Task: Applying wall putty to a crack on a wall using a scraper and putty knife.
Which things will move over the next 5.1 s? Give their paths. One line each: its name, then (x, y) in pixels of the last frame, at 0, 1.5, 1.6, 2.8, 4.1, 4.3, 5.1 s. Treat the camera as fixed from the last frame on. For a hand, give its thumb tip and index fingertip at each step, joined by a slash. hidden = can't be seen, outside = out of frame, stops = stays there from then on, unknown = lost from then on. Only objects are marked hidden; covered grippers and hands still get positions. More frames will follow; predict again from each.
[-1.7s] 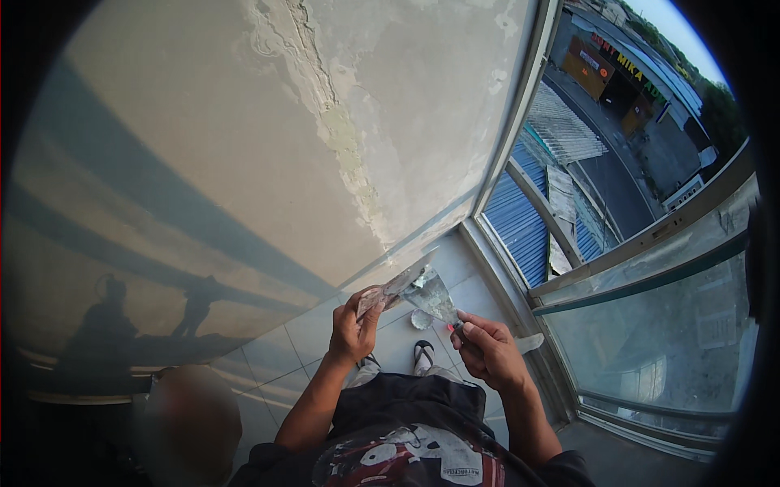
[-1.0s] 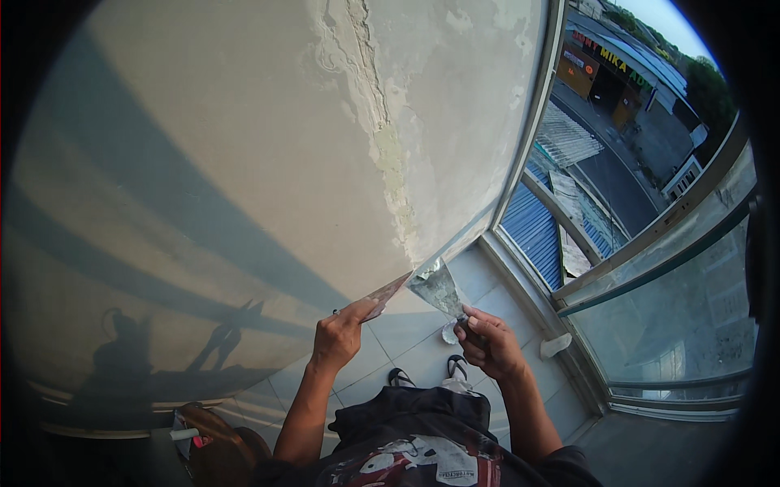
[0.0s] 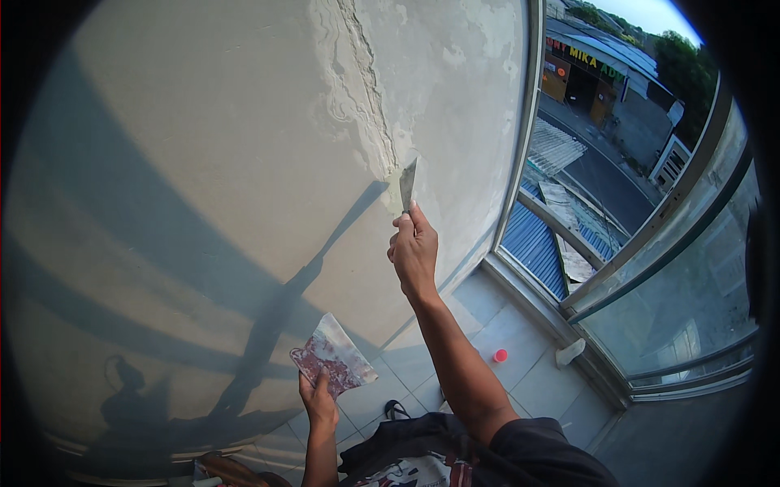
narrow putty knife with dark handle: (407, 201) (393, 195) (397, 189) (397, 189) (443, 304) (423, 322) (470, 324)
wide red-stained metal scraper: (333, 358) (326, 353) (328, 353) (339, 354) (381, 328) (380, 332) (378, 317)
left hand: (324, 369)/(312, 352) (318, 362)/(313, 344) (319, 362)/(313, 344) (329, 362)/(323, 343) (365, 334)/(368, 317) (363, 334)/(369, 319) (366, 324)/(368, 306)
right hand: (405, 215)/(397, 210) (380, 225)/(393, 198) (384, 219)/(397, 193) (409, 217)/(402, 193) (454, 326)/(443, 303) (453, 333)/(424, 319) (482, 344)/(468, 325)

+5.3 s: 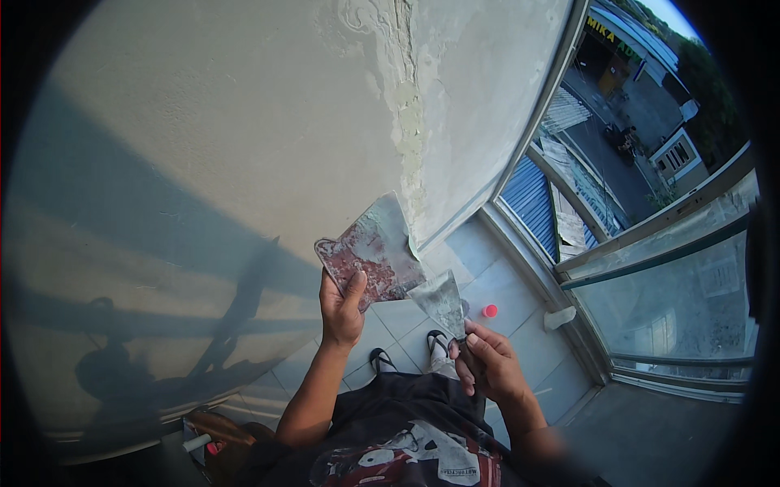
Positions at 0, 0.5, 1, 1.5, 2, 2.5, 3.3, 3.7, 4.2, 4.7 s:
narrow putty knife with dark handle: (453, 321) (446, 308) (441, 307) (429, 200) (420, 140) (411, 122) (425, 123) (405, 142) (411, 138) (416, 158)
wide red-stained metal scraper: (372, 254) (395, 288) (377, 281) (311, 287) (310, 304) (305, 304) (305, 305) (308, 306) (312, 312) (320, 312)
left hand: (360, 272)/(355, 248) (376, 300)/(385, 287) (348, 298)/(369, 288) (304, 306)/(295, 287) (299, 320)/(293, 299) (296, 318)/(292, 299) (294, 317)/(291, 298) (296, 320)/(294, 300) (302, 323)/(298, 306) (311, 327)/(306, 306)
right hand: (475, 336)/(451, 326) (470, 316)/(451, 315) (469, 316)/(447, 316) (437, 215)/(417, 211) (416, 153)/(405, 156) (389, 143)/(405, 129) (408, 153)/(422, 130) (387, 177)/(402, 147) (408, 177)/(416, 143) (410, 192)/(418, 162)

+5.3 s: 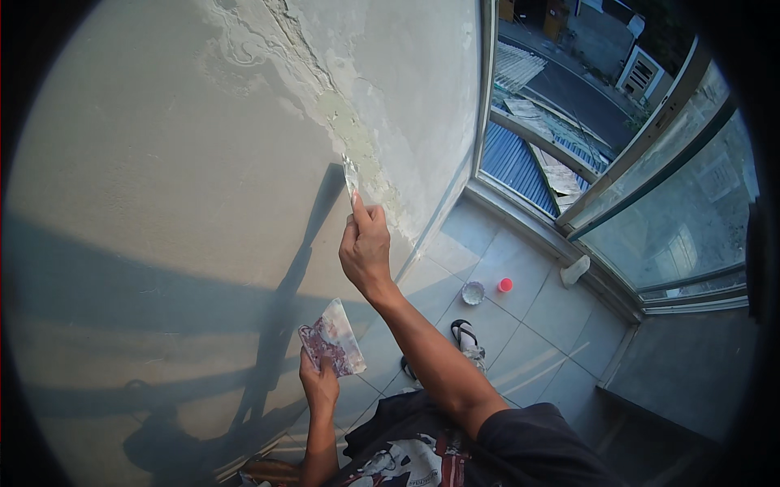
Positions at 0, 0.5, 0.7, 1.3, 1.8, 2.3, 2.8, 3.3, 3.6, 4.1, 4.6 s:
narrow putty knife with dark handle: (353, 189) (342, 225) (384, 259) (411, 291) (456, 264) (446, 310) (445, 317) (419, 264) (379, 193) (362, 141) (354, 129)
wide red-stained metal scraper: (331, 341) (332, 339) (341, 330) (366, 313) (368, 295) (363, 275) (391, 305) (350, 306) (329, 329) (326, 337) (311, 344)
left hand: (325, 355)/(318, 339) (322, 352)/(315, 334) (328, 337)/(324, 314) (348, 318)/(348, 293) (350, 302)/(349, 280) (354, 300)/(341, 280) (368, 328)/(377, 316) (334, 332)/(340, 316) (321, 350)/(315, 331) (320, 353)/(314, 335) (308, 360)/(300, 342)
right hand: (353, 216)/(354, 187) (349, 256)/(342, 234) (405, 273)/(382, 265) (446, 282)/(405, 286) (490, 267)/(458, 260) (466, 309)/(452, 319) (460, 309)/(456, 325) (440, 272)/(424, 280) (387, 204)/(371, 199) (361, 155)/(352, 154) (334, 159)/(344, 146)

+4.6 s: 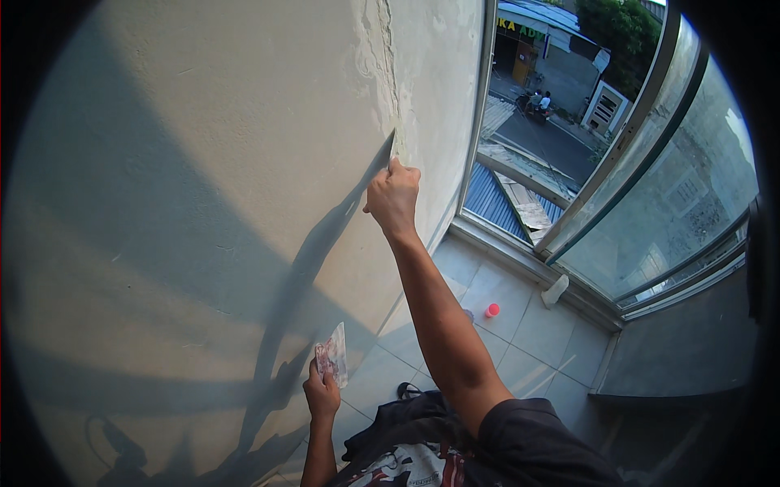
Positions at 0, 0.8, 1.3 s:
right hand: (377, 174)/(382, 165) (390, 176)/(393, 160) (396, 177)/(401, 157)

